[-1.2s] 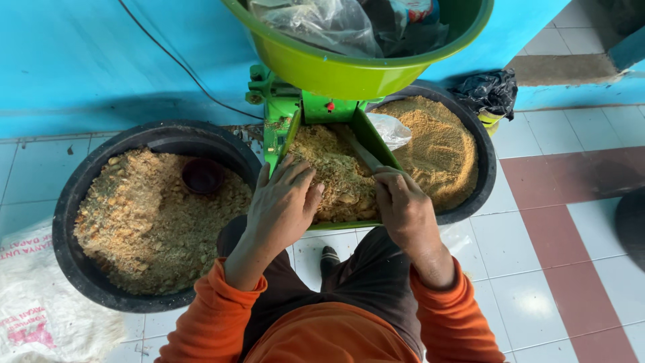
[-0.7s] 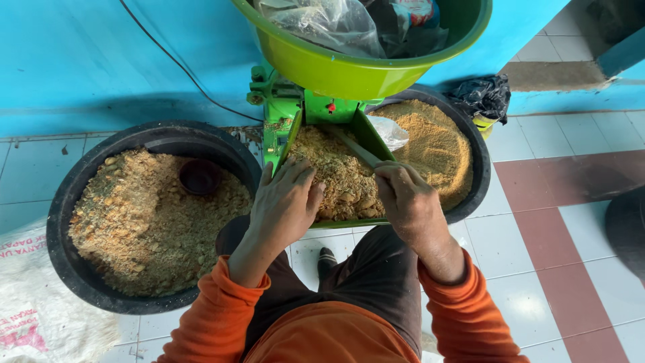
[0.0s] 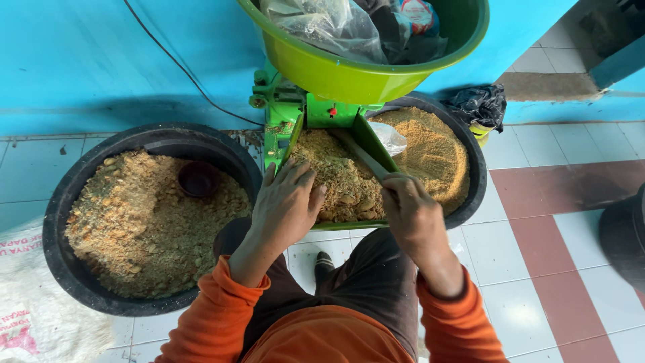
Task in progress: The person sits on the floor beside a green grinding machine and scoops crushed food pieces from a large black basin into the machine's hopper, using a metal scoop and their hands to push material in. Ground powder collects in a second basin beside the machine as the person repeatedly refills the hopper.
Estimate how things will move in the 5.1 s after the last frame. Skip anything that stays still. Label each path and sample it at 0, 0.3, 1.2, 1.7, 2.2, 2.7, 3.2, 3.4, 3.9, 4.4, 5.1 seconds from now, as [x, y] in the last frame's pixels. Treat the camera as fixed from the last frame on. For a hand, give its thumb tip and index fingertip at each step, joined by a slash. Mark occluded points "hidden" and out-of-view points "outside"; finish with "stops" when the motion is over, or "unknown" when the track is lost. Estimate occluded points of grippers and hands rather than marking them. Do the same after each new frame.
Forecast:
long flat stirring stick: [371, 163] [377, 160] [357, 166] [348, 163] [445, 171] [375, 173] [375, 163] [368, 152] [369, 155] [373, 169] [356, 177]
left hand: [319, 189]/[310, 175] [320, 187]/[310, 175] [321, 188]/[310, 173] [324, 190]/[310, 173] [345, 181]/[325, 160] [323, 191]/[309, 173] stops
right hand: [384, 190]/[389, 184] [397, 185]/[401, 177] [372, 187]/[381, 180] [354, 193]/[357, 185] [511, 202]/[531, 192] [407, 199]/[414, 191] [407, 189]/[418, 187] [396, 169]/[405, 163] [384, 173]/[389, 168] [389, 183]/[401, 178] [387, 205]/[396, 202]

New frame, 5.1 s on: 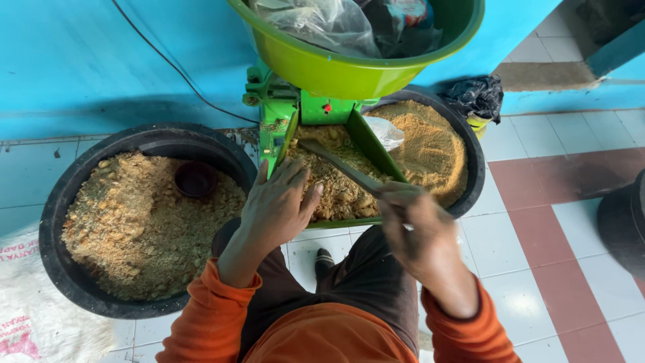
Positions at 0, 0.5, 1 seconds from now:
long flat stirring stick: [353, 173] [393, 177] [377, 164]
right hand: [385, 202]/[393, 198] [428, 209]/[438, 204] [395, 191]/[402, 186]

